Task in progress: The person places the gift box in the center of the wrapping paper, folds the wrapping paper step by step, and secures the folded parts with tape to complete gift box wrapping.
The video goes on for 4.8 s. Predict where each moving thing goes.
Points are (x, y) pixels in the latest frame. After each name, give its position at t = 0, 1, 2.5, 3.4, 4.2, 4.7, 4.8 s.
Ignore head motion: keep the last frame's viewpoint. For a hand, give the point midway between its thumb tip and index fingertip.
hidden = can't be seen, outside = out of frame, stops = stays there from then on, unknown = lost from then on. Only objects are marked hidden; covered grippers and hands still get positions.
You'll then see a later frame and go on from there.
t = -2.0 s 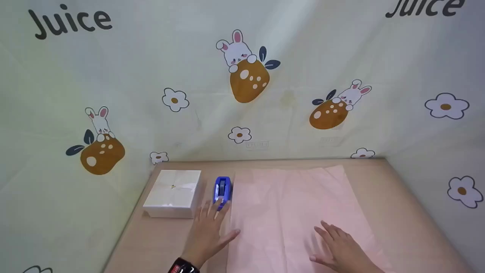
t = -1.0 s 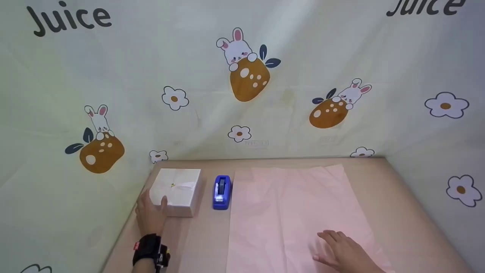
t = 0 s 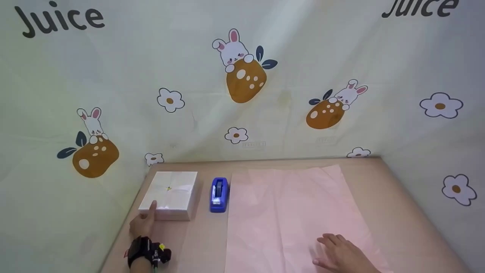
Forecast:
white gift box with ribbon: (169, 194) (172, 193) (192, 188) (262, 211) (280, 210) (296, 208) (301, 208)
left hand: (148, 212) (149, 209) (163, 209) (230, 227) (251, 226) (270, 225) (274, 224)
right hand: (313, 253) (316, 256) (299, 250) (287, 220) (303, 215) (320, 211) (325, 211)

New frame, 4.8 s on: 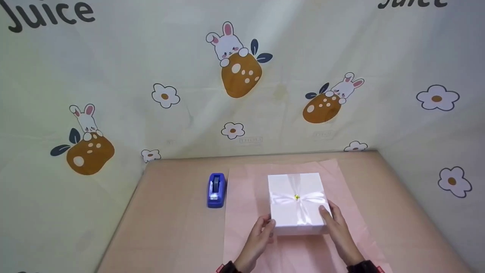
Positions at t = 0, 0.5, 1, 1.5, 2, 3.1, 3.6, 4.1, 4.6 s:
left hand: (271, 219) (281, 224) (281, 224) (278, 225) (276, 224) (276, 224) (252, 218) (218, 217) (233, 220)
right hand: (321, 204) (328, 209) (329, 210) (325, 210) (324, 210) (290, 219) stops

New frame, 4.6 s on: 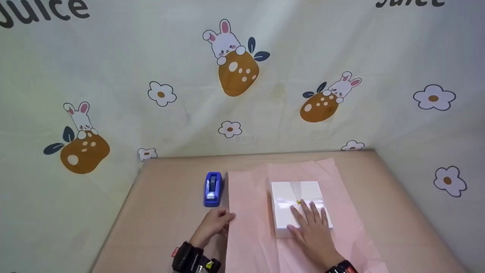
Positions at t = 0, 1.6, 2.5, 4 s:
pink wrapping paper: (293, 214) (302, 215) stops
left hand: (230, 220) (302, 216) (298, 210) (294, 197)

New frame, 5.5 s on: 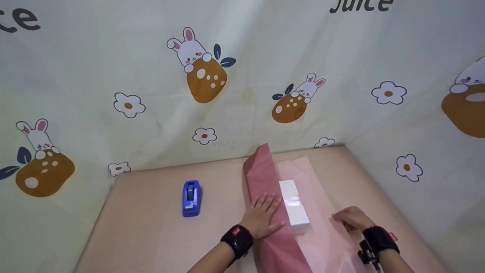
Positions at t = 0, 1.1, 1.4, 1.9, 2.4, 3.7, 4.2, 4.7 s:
right hand: (332, 222) (311, 208) (303, 209) (295, 212) (286, 209) (290, 193) (288, 190) (289, 188)

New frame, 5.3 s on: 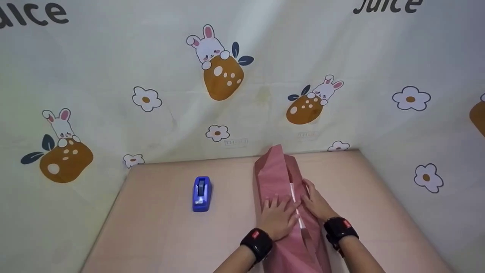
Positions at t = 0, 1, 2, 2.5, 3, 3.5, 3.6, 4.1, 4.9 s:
left hand: (297, 210) (295, 210) (293, 209) (232, 188) (194, 199) (196, 201) (196, 201) (196, 207) (195, 215)
right hand: (300, 189) (297, 207) (293, 218) stops

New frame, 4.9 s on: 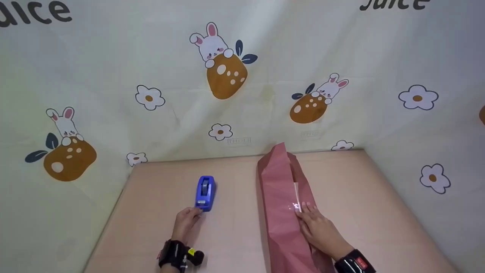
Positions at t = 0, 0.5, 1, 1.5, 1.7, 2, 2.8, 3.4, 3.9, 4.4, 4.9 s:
piece of clear tape: (202, 210) (203, 211) (202, 212) (209, 214) (239, 211) (278, 209) (299, 206) (300, 206) (302, 206) (303, 203) (306, 203)
left hand: (198, 214) (198, 215) (198, 216) (206, 215) (236, 211) (271, 210) (294, 203) (296, 205) (297, 207) (296, 204) (304, 218)
right hand: (295, 218) (296, 219) (296, 218) (295, 218) (295, 218) (295, 218) (296, 218) (298, 216) (306, 206) (310, 204) (306, 205)

